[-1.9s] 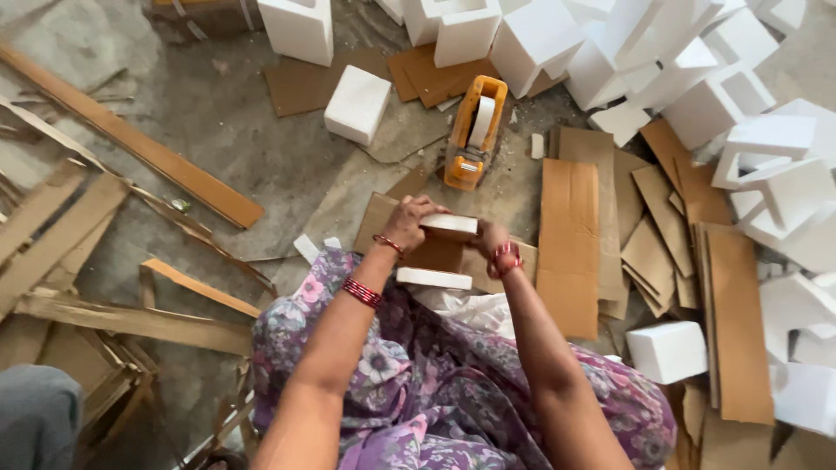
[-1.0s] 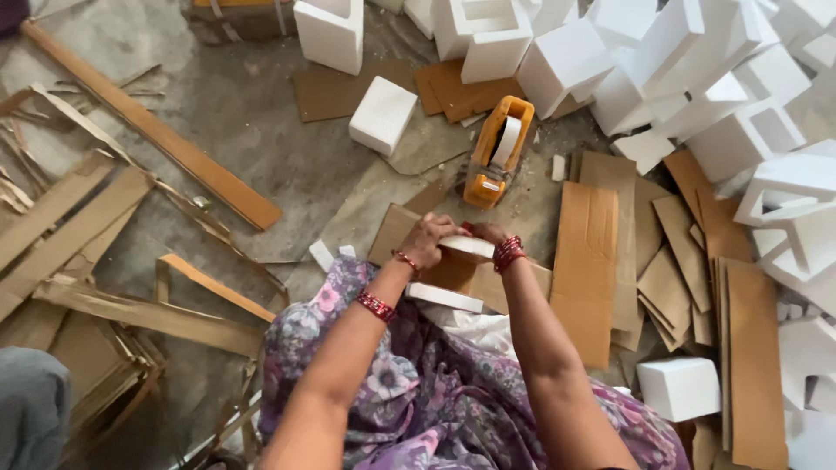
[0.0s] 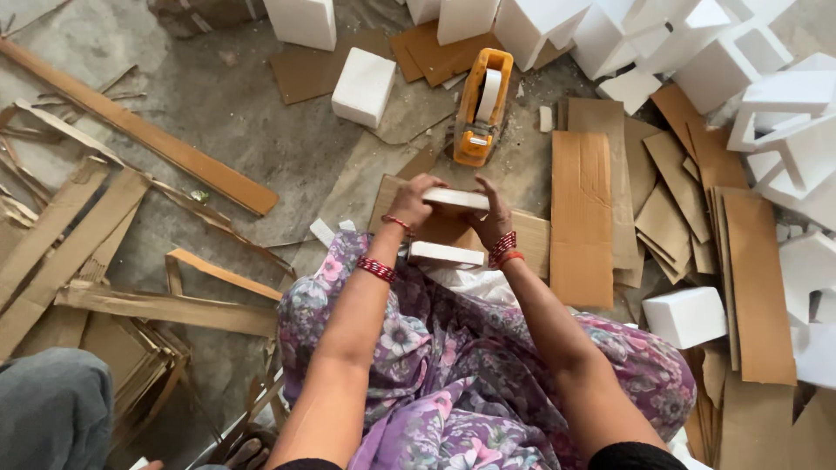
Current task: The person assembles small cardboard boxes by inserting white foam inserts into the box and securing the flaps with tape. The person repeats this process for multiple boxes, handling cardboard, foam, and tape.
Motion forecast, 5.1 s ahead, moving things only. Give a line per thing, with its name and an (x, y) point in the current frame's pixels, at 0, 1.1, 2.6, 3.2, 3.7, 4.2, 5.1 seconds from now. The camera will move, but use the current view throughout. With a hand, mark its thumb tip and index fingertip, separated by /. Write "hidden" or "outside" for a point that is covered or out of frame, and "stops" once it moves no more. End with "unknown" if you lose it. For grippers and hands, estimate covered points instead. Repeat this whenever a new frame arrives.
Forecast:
cardboard-wrapped foam box: (448, 228) (472, 226) (476, 230) (471, 228) (473, 233) (471, 230) (466, 210)
left hand: (424, 202)/(446, 187) (461, 197)/(472, 181) (457, 211)/(460, 188) (453, 202)/(453, 186) (464, 213)/(461, 189) (456, 211)/(452, 193) (446, 194)/(448, 172)
right hand: (464, 218)/(479, 182) (487, 199)/(484, 203) (478, 143)/(473, 150) (463, 185)/(468, 188) (472, 193)/(482, 188) (469, 207)/(470, 180) (494, 133)/(500, 136)

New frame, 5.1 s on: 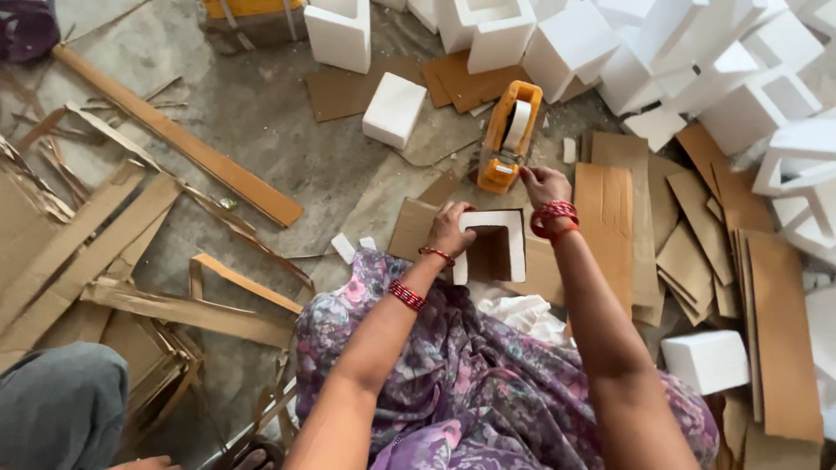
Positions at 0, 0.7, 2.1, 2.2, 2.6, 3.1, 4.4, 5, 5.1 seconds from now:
cardboard-wrapped foam box: (490, 245) (490, 244) (505, 253) (504, 248) (492, 257) (484, 262) (492, 314) (508, 324) (508, 329)
left hand: (470, 229)/(473, 207) (474, 222)/(478, 202) (486, 229)/(491, 209) (481, 226)/(487, 210) (473, 240)/(481, 219) (471, 243)/(477, 222) (478, 326)/(488, 324) (485, 341)/(496, 340) (484, 340)/(495, 341)
right hand: (521, 170)/(526, 172) (508, 177)/(510, 181) (476, 240)/(476, 232) (477, 248)/(477, 240) (465, 259)/(465, 250) (507, 191)/(500, 199) (502, 262)/(513, 256) (506, 258)/(536, 229) (506, 259)/(535, 228)

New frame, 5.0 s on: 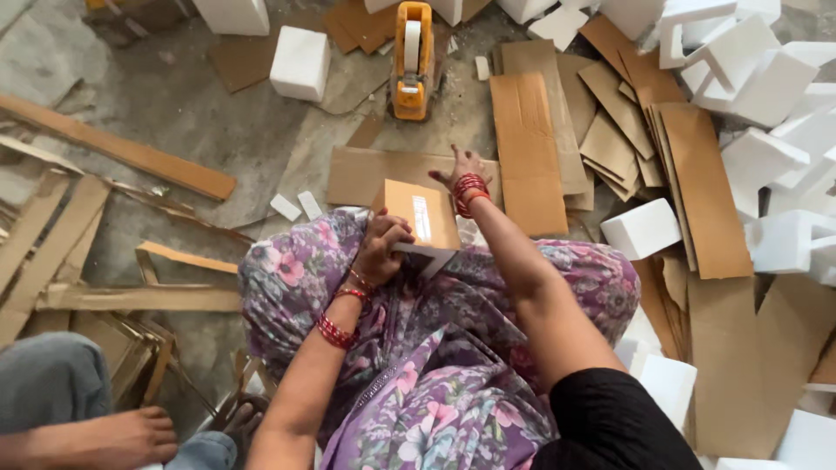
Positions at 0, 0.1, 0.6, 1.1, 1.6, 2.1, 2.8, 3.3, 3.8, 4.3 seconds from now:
cardboard-wrapped foam box: (421, 226) (421, 230) (413, 226) (386, 202) hidden hidden hidden hidden hidden hidden
white U-shaped foam insert: outside outside outside outside outside outside outside (481, 133) (464, 141) (436, 163)
tan cardboard strip: (398, 172) (398, 172) (398, 172) (398, 172) (398, 172) (398, 172) (398, 172) (406, 176) (391, 175) (381, 167)
left hand: (404, 247)/(411, 242) (402, 246)/(409, 242) (408, 246)/(413, 238) (379, 232)/(374, 209) (231, 94)/(115, 56) (382, 180)/(380, 153) (362, 174)/(357, 151) (338, 180)/(333, 175) (345, 180)/(335, 175) (346, 157)/(335, 144)
right hand: (427, 174)/(453, 141) (426, 174)/(451, 139) (416, 216)/(440, 172) (400, 236)/(381, 205) (621, 186)/(625, 163) (481, 19)/outside outside (460, 147)/(484, 97) (422, 154)/(456, 124) (408, 186)/(424, 151)

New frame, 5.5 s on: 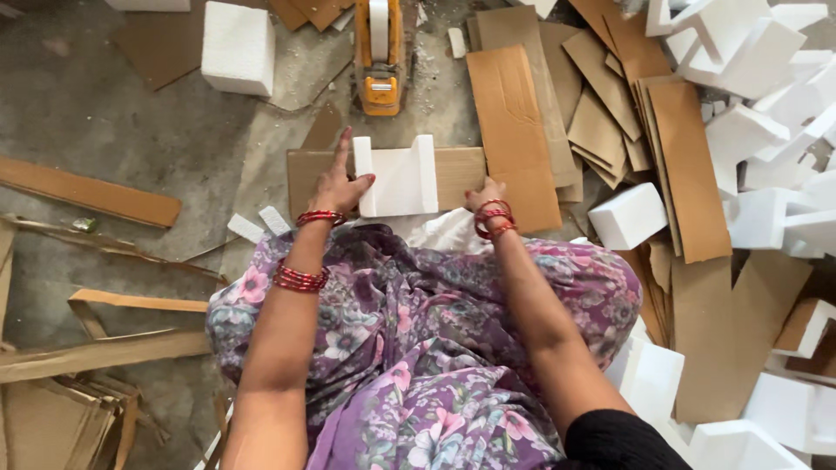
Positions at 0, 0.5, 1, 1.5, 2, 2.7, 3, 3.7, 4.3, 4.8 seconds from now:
white U-shaped foam insert: (396, 178) (392, 179) (384, 173) (369, 181) (370, 173) (382, 168) (387, 169) stops
tan cardboard strip: (398, 179) (414, 175) (388, 182) (363, 213) (374, 211) (337, 191) (338, 193) (343, 193) (344, 193) (388, 214)
orange-brown cardboard strip: hidden hidden hidden hidden hidden hidden hidden hidden (683, 130) (588, 210)
left hand: (373, 178)/(344, 127) (369, 180)/(340, 134) (360, 192)/(331, 158) (356, 222)/(364, 147) (356, 226)/(361, 147) (350, 223)/(363, 167) (351, 227)/(367, 172) stops
right hand: (468, 191)/(481, 178) (462, 170)/(476, 164) (415, 181)/(418, 140) (372, 148)/(351, 133) (380, 150)/(387, 102) (572, 114)/(601, 112) (570, 125)/(620, 122) (601, 161)/(606, 144) (710, 146)/(713, 141) (654, 245)/(673, 230)

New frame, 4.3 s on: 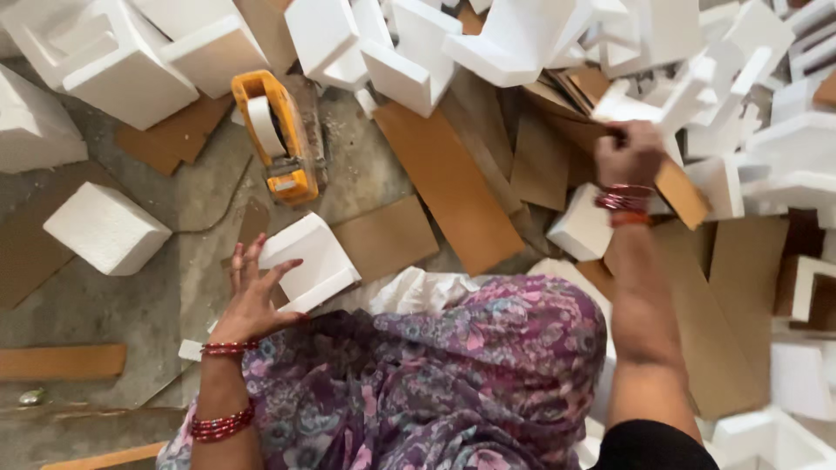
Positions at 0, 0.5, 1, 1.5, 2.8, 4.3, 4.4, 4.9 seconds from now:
white U-shaped foam insert: (307, 262) (306, 265) (304, 266) (304, 272) (279, 305) (311, 273) (312, 276) (306, 280)
tan cardboard strip: (278, 295) (331, 299) (332, 297) (330, 304) (331, 330) (336, 320) (336, 325) (327, 333)
orange-brown cardboard strip: (581, 128) (533, 222) (502, 212) (380, 184) (294, 252) (310, 273) (311, 276) (310, 282)
left hand: (300, 321)/(298, 264) (300, 324)/(294, 267) (301, 325)/(294, 266) (306, 325)/(297, 268) (269, 271)/(248, 252) (269, 264)/(265, 250) (269, 273)/(264, 251) (279, 269)/(266, 251)
right hand: (612, 135)/(613, 130) (605, 238)/(618, 217) (530, 240)/(530, 191) (421, 198)/(425, 194) (317, 264)/(318, 251) (318, 262)/(324, 252) (320, 262)/(328, 250) (320, 272)/(338, 262)

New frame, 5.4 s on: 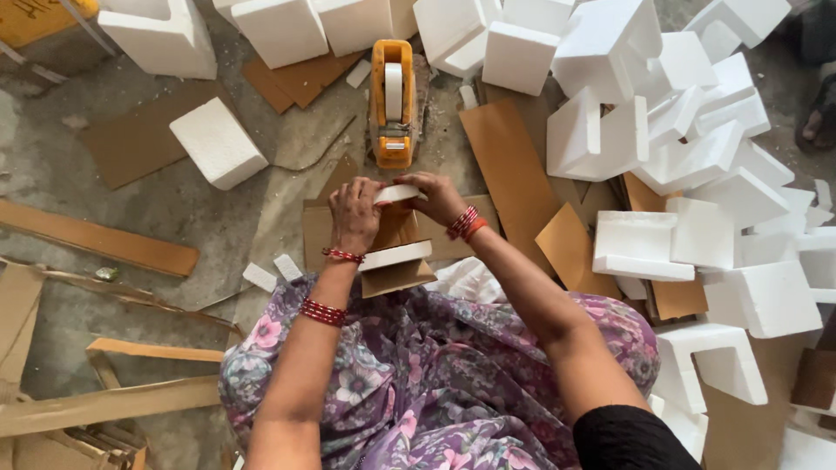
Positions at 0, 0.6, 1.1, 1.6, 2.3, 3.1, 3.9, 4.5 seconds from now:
tan cardboard strip: (397, 275) (403, 291) (398, 289) (406, 294) (404, 297) (406, 290) (408, 287) (400, 300)
left hand: (386, 199)/(382, 185) (366, 207)/(389, 186) (373, 204)/(396, 185) (388, 207)/(398, 183) (385, 210)/(403, 189) (376, 208)/(398, 187) (380, 206)/(396, 188) (388, 209)/(402, 195)
right hand: (403, 207)/(397, 179) (427, 137)/(423, 116) (495, 0)/outside (406, 125)/(414, 140) (422, 233)/(423, 236) (428, 179)/(431, 174) (413, 198)/(402, 192) (418, 211)/(414, 179)

